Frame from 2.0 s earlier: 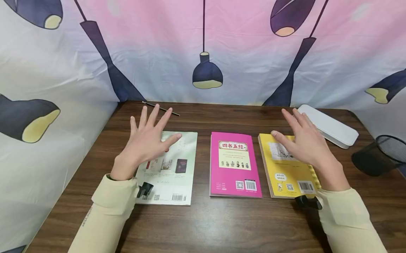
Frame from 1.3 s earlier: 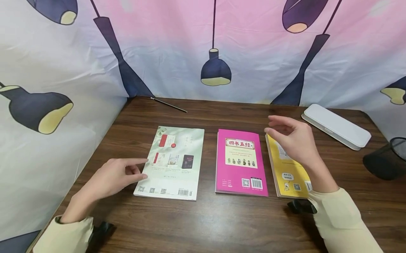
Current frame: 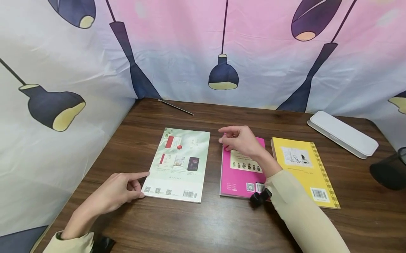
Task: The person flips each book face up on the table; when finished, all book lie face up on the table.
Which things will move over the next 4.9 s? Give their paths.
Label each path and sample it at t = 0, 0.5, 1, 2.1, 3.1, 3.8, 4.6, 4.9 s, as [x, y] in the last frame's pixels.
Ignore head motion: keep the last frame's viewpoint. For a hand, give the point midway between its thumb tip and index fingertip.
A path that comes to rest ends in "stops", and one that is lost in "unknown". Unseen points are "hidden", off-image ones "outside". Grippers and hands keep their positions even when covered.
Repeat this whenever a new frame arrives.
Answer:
right hand: [214, 136] [209, 136] [206, 136] [204, 137] [208, 134] [207, 135] [209, 133] [209, 131]

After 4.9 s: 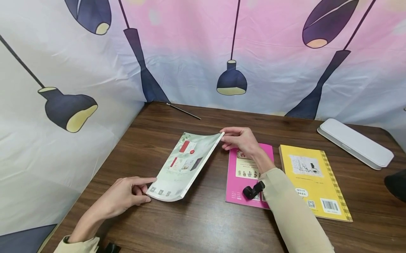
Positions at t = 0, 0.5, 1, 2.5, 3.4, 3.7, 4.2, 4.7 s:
white and pale green book: [185, 166] [183, 163] [183, 161] [177, 148] [177, 145] [177, 144] [180, 145] [184, 148]
left hand: [149, 191] [150, 191] [149, 190] [144, 186] [134, 168] [132, 167] [137, 165] [140, 168]
right hand: [216, 135] [215, 133] [213, 130] [208, 117] [208, 111] [208, 111] [211, 118] [210, 121]

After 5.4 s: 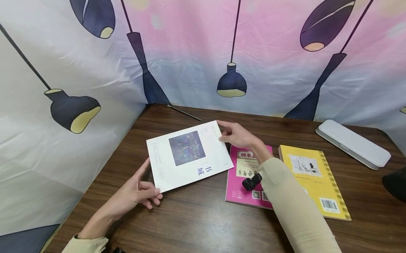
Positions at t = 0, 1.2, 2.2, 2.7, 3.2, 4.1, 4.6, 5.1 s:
white and pale green book: [190, 155] [192, 160] [191, 162] [192, 162] [191, 163] [187, 167] stops
left hand: [148, 173] [152, 180] [143, 155] [146, 155] [147, 155] [143, 169] [141, 176] [143, 179]
right hand: [213, 130] [213, 139] [220, 148] [225, 161] [226, 164] [224, 160] [222, 156] [219, 151]

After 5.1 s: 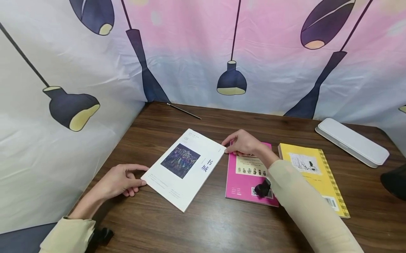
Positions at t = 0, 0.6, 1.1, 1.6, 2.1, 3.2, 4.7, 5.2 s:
left hand: [142, 178] [145, 181] [148, 182] [150, 182] unknown
right hand: [219, 149] [219, 144] [215, 144] [213, 143] [212, 143] [226, 130] [267, 145] [266, 146]

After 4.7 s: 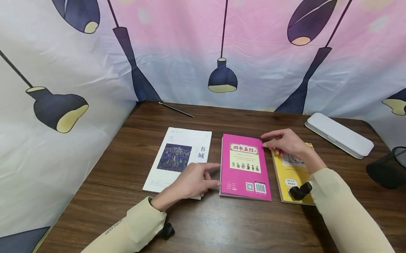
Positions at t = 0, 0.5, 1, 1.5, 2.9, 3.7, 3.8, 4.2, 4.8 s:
left hand: [217, 175] [222, 183] [221, 185] [219, 184] stops

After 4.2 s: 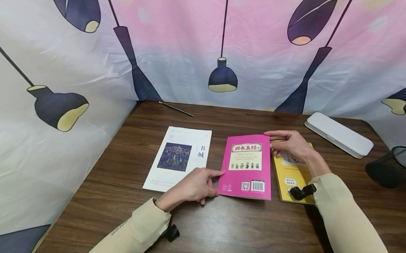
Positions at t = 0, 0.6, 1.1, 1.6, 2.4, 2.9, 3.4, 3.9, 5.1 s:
pink illustrated book: [246, 166] [246, 166] [244, 164] [243, 161] [242, 148] [238, 142] [238, 141] [238, 140] [240, 149]
left hand: [217, 183] [217, 184] [215, 183] [215, 182] [212, 171] [206, 153] [203, 148] [201, 147] [204, 160]
right hand: [262, 140] [264, 141] [264, 140] [264, 138] [268, 128] [264, 119] [261, 118] [262, 119] [259, 129]

